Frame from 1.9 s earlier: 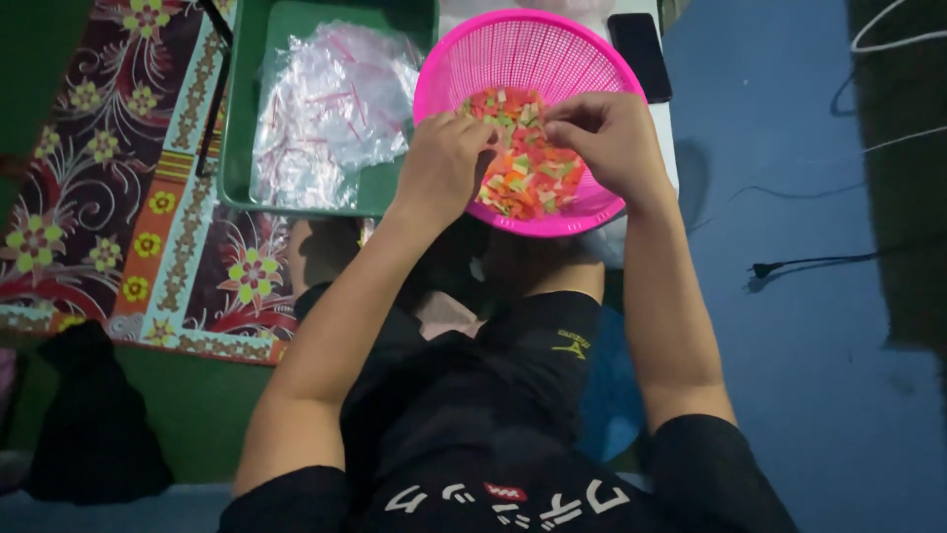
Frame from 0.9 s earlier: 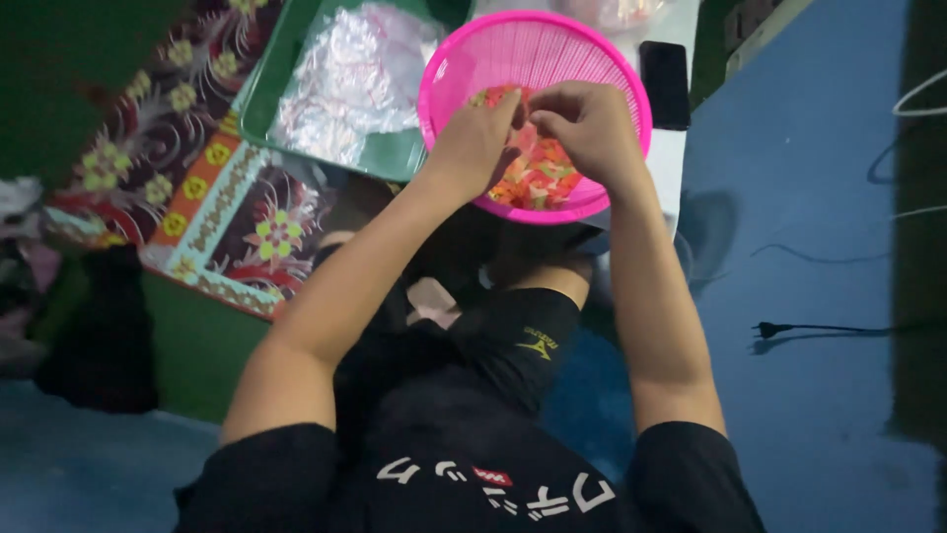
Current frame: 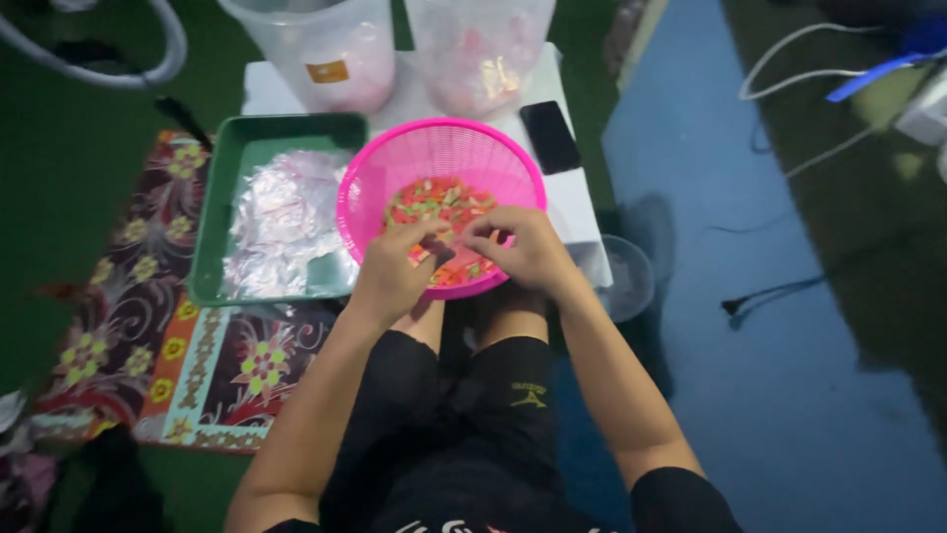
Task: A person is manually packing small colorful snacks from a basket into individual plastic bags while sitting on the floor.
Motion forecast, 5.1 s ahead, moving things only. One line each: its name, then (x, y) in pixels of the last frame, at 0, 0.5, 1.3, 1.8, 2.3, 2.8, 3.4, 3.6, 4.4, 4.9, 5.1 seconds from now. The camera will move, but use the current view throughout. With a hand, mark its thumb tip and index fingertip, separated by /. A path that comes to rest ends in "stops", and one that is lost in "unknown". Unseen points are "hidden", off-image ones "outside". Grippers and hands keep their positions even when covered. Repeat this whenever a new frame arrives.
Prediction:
left hand: (443, 259)/(450, 231) (444, 263)/(438, 253) (442, 355)/(442, 349) (401, 341)/(401, 336) (389, 312)/(377, 317) (409, 306)/(404, 299) (397, 341)/(391, 339) (397, 319)/(386, 337) (401, 363)/(402, 352) (326, 260)/(320, 250) (320, 253)/(320, 250)
right hand: (468, 246)/(469, 235) (465, 261)/(462, 251) (506, 110)/(501, 98) (461, 289)/(464, 281) (424, 344)/(433, 316) (424, 323)/(436, 312) (398, 345)/(422, 354) (394, 337)/(404, 345) (405, 369)/(404, 338) (422, 386)/(418, 374) (422, 390)/(417, 381)

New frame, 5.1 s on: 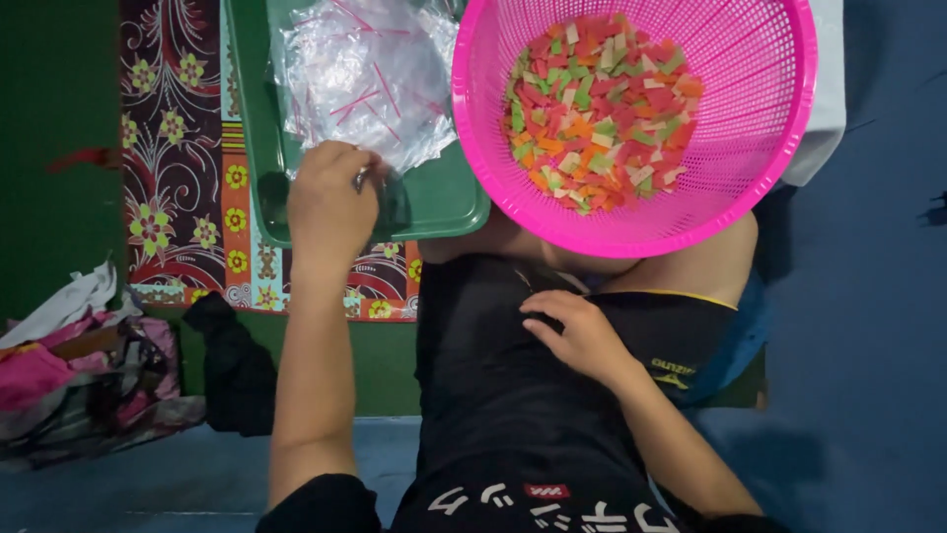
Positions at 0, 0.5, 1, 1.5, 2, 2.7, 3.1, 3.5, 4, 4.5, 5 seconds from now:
small clear zip bag: (363, 178) (512, 334) (557, 315) (557, 307) (550, 300) (573, 338) (540, 188) (522, 155) (542, 143) (561, 149) (559, 151)
left hand: (378, 170)/(377, 166) (482, 328)/(490, 321) (542, 333)/(554, 317) (545, 340)/(544, 328) (554, 344)/(546, 334) (545, 352)/(559, 331) (520, 222)/(510, 213) (518, 180)/(512, 171) (547, 156)/(540, 148) (542, 156)/(555, 127) (546, 150)/(548, 122)
right hand: (529, 323)/(522, 311) (550, 324)/(550, 315) (571, 340)/(567, 327) (546, 342)/(559, 330) (542, 332)/(555, 307) (580, 344)/(572, 341) (623, 176)/(622, 139) (618, 171)/(616, 155) (639, 139)/(634, 121) (631, 120)/(638, 97) (586, 127)/(594, 115)

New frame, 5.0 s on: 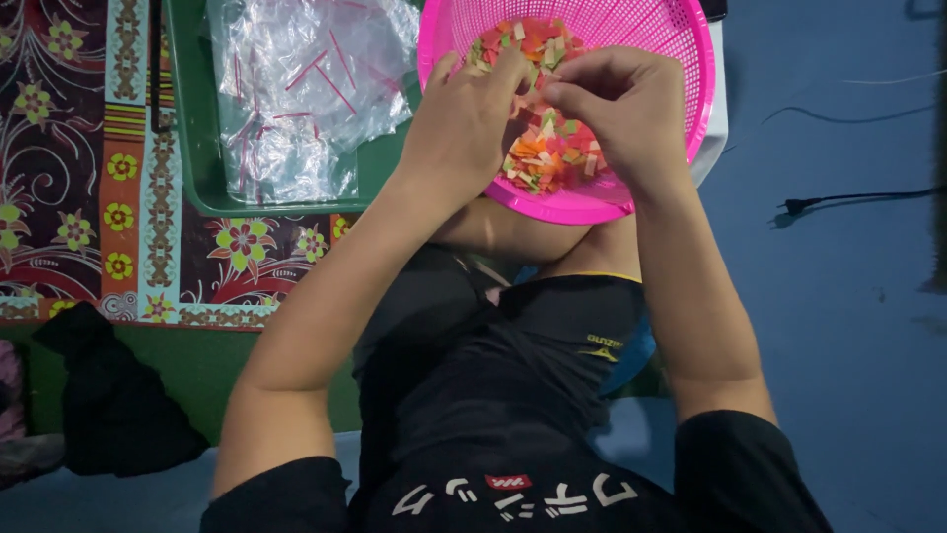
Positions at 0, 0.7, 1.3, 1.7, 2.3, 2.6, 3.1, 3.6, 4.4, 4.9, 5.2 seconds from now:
small clear zip bag: (527, 110) (529, 120) (530, 149) (611, 92) hidden hidden hidden hidden hidden hidden hidden
left hand: (515, 111)/(519, 81) (511, 121)/(516, 108) (527, 153)/(536, 132) (545, 172)/(538, 117) (522, 195)/(525, 166) (442, 174)/(424, 124) (372, 124)/(346, 93) (346, 104)/(347, 100) (480, 289)/(486, 284) (492, 291)/(494, 283) (502, 301)/(496, 299)
right hand: (550, 90)/(557, 79) (556, 143)/(567, 83) (546, 161)/(549, 144) (667, 92)/(660, 92) unknown

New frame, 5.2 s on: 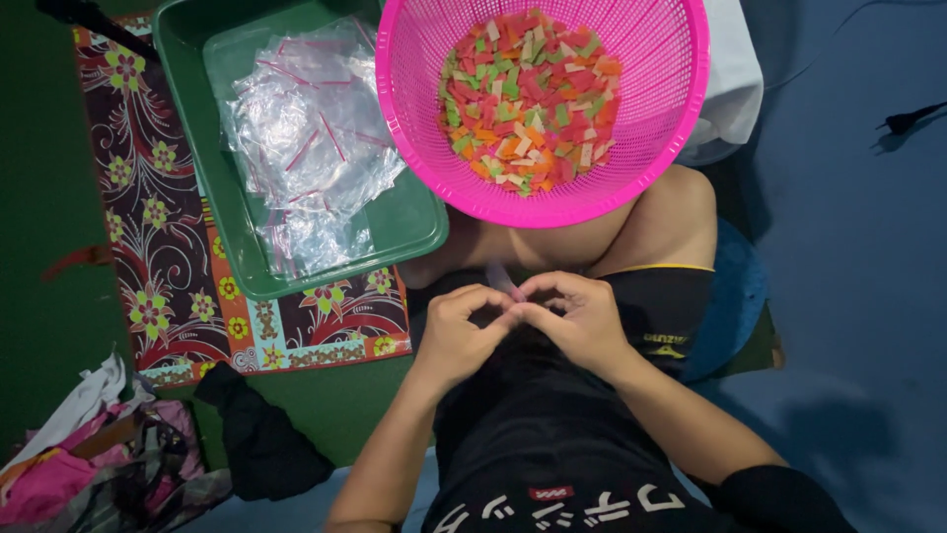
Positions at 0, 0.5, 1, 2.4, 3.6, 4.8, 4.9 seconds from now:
small clear zip bag: (505, 283) (504, 274) (507, 271) (420, 161) (461, 146) (464, 150) (470, 155)
left hand: (523, 312)/(516, 311) (528, 313)/(516, 299) (523, 308)/(517, 305) (419, 189)/(410, 181) (452, 146)/(429, 116) (456, 165)/(447, 128) (459, 169)/(456, 158)
right hand: (512, 310)/(520, 296) (517, 296)/(519, 283) (523, 292)/(524, 286) (541, 160)/(515, 131) (477, 130)/(465, 112) (493, 146)/(489, 136) (487, 152)/(487, 144)

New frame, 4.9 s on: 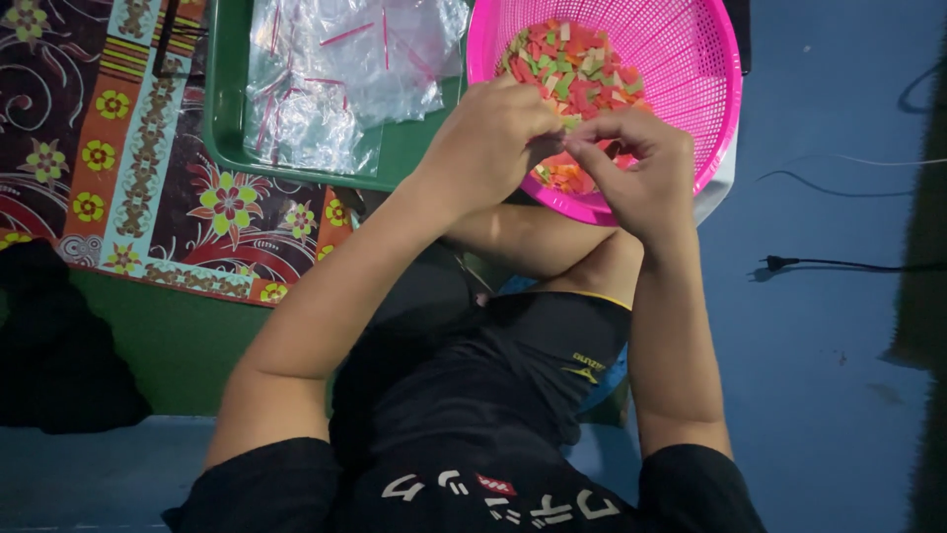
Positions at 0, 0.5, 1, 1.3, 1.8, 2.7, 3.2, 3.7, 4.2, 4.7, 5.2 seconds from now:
small clear zip bag: (562, 139) (849, 39) hidden hidden hidden hidden hidden hidden hidden hidden hidden
small clear zip bag: hidden hidden hidden hidden hidden (507, 269) (509, 277) (511, 275) (513, 281) (535, 276) (519, 222)
left hand: (546, 146)/(551, 135) (540, 146)/(537, 98) (440, 157)/(433, 119) (398, 153)/(390, 108) (403, 152)/(400, 146) (496, 281)/(504, 252) (491, 284)/(490, 278) (501, 288)/(496, 285) (493, 299)/(500, 288) (515, 295)/(517, 283) (488, 250)/(490, 232)
right hand: (575, 145)/(580, 138) (904, 177)/(887, 133) (780, 4)/outside (613, 220)/(627, 201) (502, 336)/(500, 322) (508, 284)/(513, 269) (501, 288)/(524, 278) (501, 285)/(512, 276) (515, 300)/(522, 294) (571, 244)/(588, 215) (581, 198)/(587, 150)

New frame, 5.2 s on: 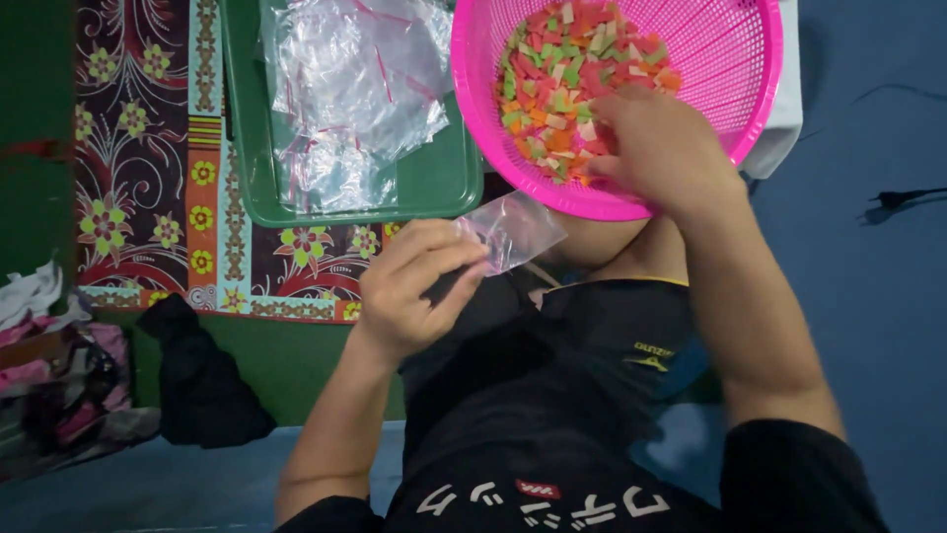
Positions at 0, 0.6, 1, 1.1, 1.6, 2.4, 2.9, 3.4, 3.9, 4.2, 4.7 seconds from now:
small clear zip bag: (511, 232) (501, 147) (522, 122) (524, 119) (551, 122) (547, 128) (559, 147) (562, 154) outside hidden hidden
left hand: (486, 267)/(481, 252) (490, 186)/(484, 171) (526, 143)/(524, 140) (528, 141)/(527, 137) (547, 129)/(539, 98) (539, 129)/(533, 93) (552, 146)/(552, 133) (557, 154)/(552, 154) (497, 152)/(478, 111) (413, 172)/(389, 143) (398, 194)/(389, 174)
right hand: (604, 171)/(600, 115) (613, 131)/(605, 114) (621, 115)/(618, 97) (624, 113)/(620, 92) (583, 113)/(577, 96) (573, 99)/(576, 79) (575, 154)/(576, 128) (568, 160)/(571, 150) outside (930, 15)/outside (593, 259)/(593, 224)

